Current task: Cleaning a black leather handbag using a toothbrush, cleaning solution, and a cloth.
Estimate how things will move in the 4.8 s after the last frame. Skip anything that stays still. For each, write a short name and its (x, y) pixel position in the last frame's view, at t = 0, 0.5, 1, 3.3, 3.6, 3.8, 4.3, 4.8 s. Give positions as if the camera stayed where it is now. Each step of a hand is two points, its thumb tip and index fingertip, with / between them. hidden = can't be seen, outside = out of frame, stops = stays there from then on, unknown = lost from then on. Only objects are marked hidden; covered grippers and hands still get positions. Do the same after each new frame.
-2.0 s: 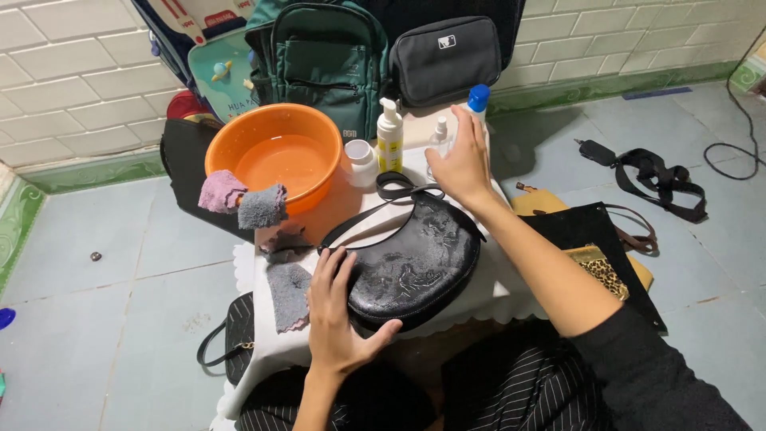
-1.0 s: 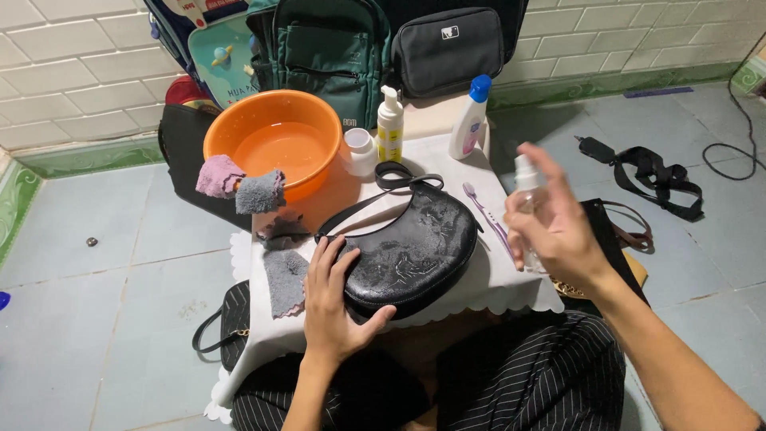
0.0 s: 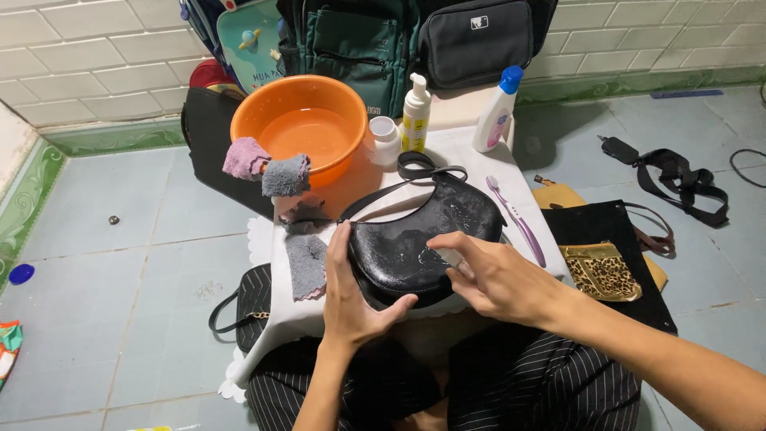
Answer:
small clear spray bottle: (457, 260) (405, 243) (509, 210) (462, 128) stops
grey and pink cloth: (306, 218) (306, 218) (306, 218) (458, 240) (475, 256) (447, 245) (448, 235) (452, 292)
black leather handbag: (421, 245) (419, 243) (422, 242) (454, 235) stops
right hand: (455, 274)/(426, 240) (413, 247)/(378, 223) (501, 223)/(489, 190) (471, 247)/(461, 238) (485, 263)/(476, 257) (474, 259)/(460, 245) (505, 242)/(486, 244) (486, 286)/(467, 227)

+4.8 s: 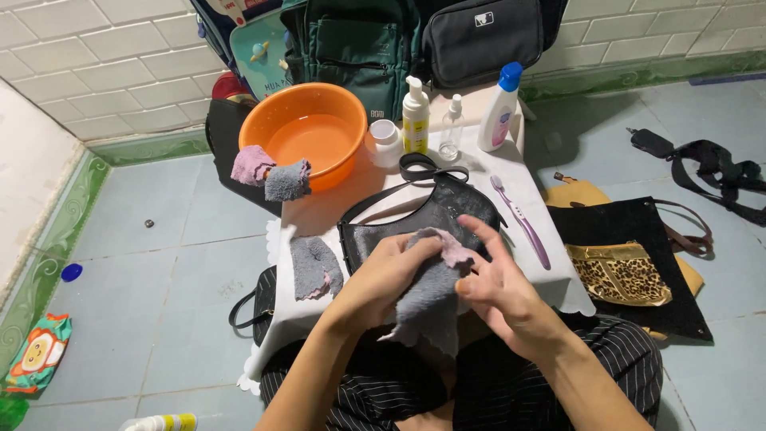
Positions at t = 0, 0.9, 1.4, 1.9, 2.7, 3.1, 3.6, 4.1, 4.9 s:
grey and pink cloth: (431, 293) (469, 296) (472, 271) (436, 195) (416, 259) (450, 216) (348, 238) (481, 280) (337, 361)
black leather handbag: (429, 230) (429, 230) (429, 230) (427, 259) (433, 248) (409, 257) (435, 254) (420, 257) (425, 259)
left hand: (433, 243)/(448, 257) (435, 283)/(439, 278) (439, 261)/(472, 269) (427, 177)/(436, 199) (382, 314)/(364, 220) (375, 312)/(343, 218) (380, 310)/(333, 212) (379, 312)/(338, 219) (370, 309)/(344, 226)
right hand: (463, 288)/(452, 228) (495, 285)/(489, 291) (471, 288)/(460, 250) (457, 194)/(446, 198) (423, 278)/(413, 267) (449, 224)/(435, 209) (353, 244)/(342, 240) (499, 286)/(482, 295) (355, 345)/(336, 334)

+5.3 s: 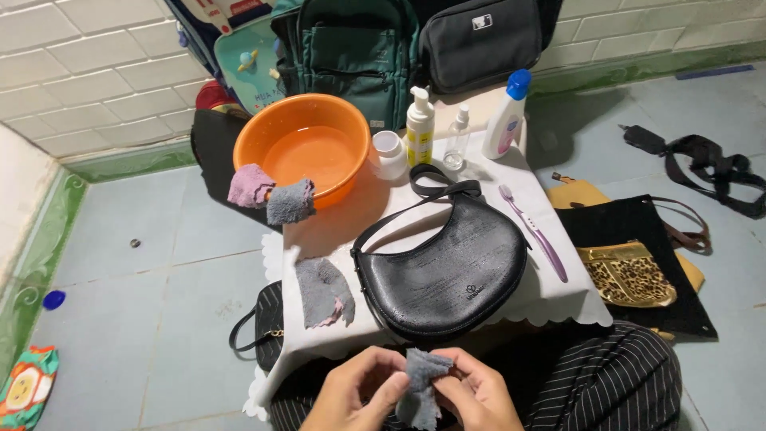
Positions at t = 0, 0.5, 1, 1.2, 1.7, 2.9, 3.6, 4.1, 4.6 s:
grey and pink cloth: (420, 383) (332, 298) (355, 256) (354, 239) (348, 240) stops
white bottle with blue cap: (506, 117) (506, 117) (506, 117) (506, 117) (543, 117) (476, 364) (450, 388) (405, 316) (409, 300)
purple and white toothbrush: (534, 231) (534, 231) (534, 231) (534, 231) (534, 231) (534, 231) (534, 231) (591, 234) (500, 299)
left hand: (396, 376)/(400, 369) (325, 303)/(325, 284) (354, 240)/(353, 230) (358, 256)/(342, 229) (328, 338)/(324, 318) (448, 420)/(459, 371) (427, 421)/(429, 378) (404, 354)/(393, 310) (398, 336)/(385, 294)
right hand: (440, 381)/(422, 361) (458, 390)/(445, 376) (597, 332)/(584, 319) (580, 205)/(587, 185) (514, 144)/(527, 129) (524, 315)/(507, 314) (530, 263)/(513, 248) (585, 278)/(591, 261) (524, 329)/(516, 301)

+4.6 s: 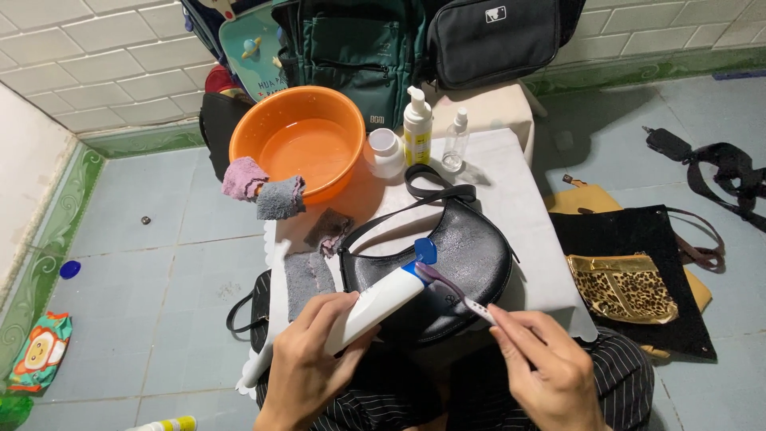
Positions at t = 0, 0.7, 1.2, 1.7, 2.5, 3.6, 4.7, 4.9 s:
white bottle with blue cap: (378, 305) (359, 307) (369, 302) stops
purple and white toothbrush: (475, 306) (493, 314) (472, 349) (456, 347) (445, 348) stops
left hand: (367, 339)/(356, 297) (349, 345)/(345, 296) (343, 326)/(349, 282) (341, 324)/(350, 281) (341, 323)/(349, 280) (339, 323)/(351, 276) (338, 325)/(348, 286) (339, 324)/(348, 290)
right hand: (496, 339)/(490, 311) (512, 337)/(500, 318) (488, 378)/(471, 347) (478, 384)/(460, 350) (470, 386)/(453, 356) stops

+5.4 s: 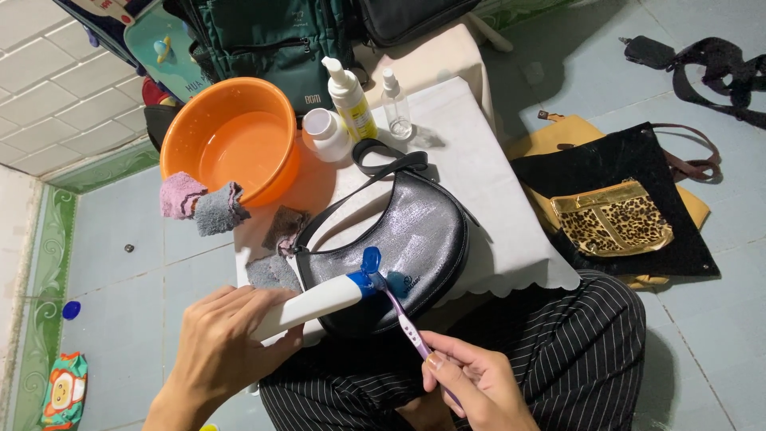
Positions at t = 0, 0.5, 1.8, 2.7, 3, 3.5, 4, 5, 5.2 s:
white bottle with blue cap: (316, 302) (314, 305) (404, 100) (460, 63) (456, 59) (459, 70) (455, 81) stops
purple and white toothbrush: (412, 332) (412, 332) (463, 241) (448, 287) (448, 286) (468, 260) (458, 230) (407, 282) (421, 238)
left hand: (292, 330)/(292, 299) (292, 334)/(289, 297) (415, 165)/(366, 94) (472, 77)/(433, 11) (468, 77)/(444, 2) (460, 85)/(470, 22) (468, 96)/(462, 19) (294, 253)/(307, 245) (293, 253)/(305, 248)
right hand: (436, 364)/(419, 337) (436, 365)/(419, 338) (491, 283)/(477, 276) (464, 303)/(449, 282) (466, 300)/(451, 281) (485, 285)/(476, 260) (475, 275)/(479, 283) (438, 291)/(420, 272) (443, 276)/(416, 254)

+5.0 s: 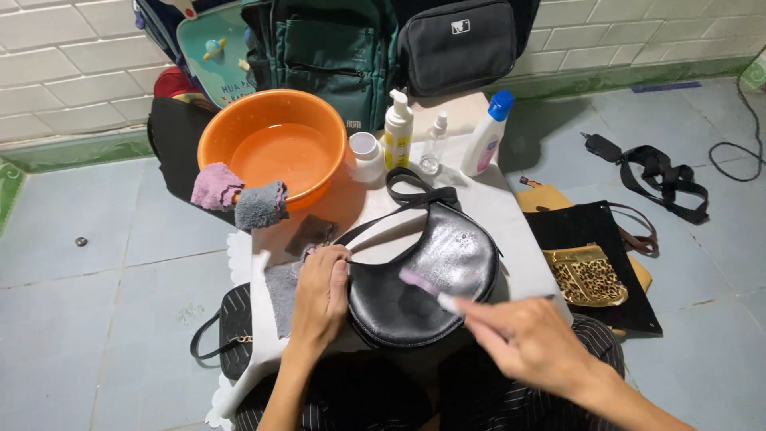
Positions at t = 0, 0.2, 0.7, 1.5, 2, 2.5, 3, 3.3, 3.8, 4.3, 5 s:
purple and white toothbrush: (452, 304) (471, 263) (488, 297) (460, 250) (479, 270) (476, 243) (500, 283) (493, 329) (491, 354) (480, 363) (453, 306)
left hand: (342, 263)/(350, 259) (341, 263)/(348, 261) (340, 267)/(344, 269) (338, 266)/(343, 267) (352, 270)/(340, 273) (404, 213)/(410, 193) (357, 254)/(363, 240) (348, 272)/(352, 265) stops
right hand: (484, 315)/(466, 296) (489, 301)/(465, 278) (522, 329)/(499, 302) (487, 262)/(470, 247) (504, 283)/(488, 266) (494, 260)/(476, 248) (527, 311)/(506, 289) (534, 338)/(509, 313) (539, 375)/(514, 338) (529, 378)/(499, 343) (489, 324)/(463, 305)

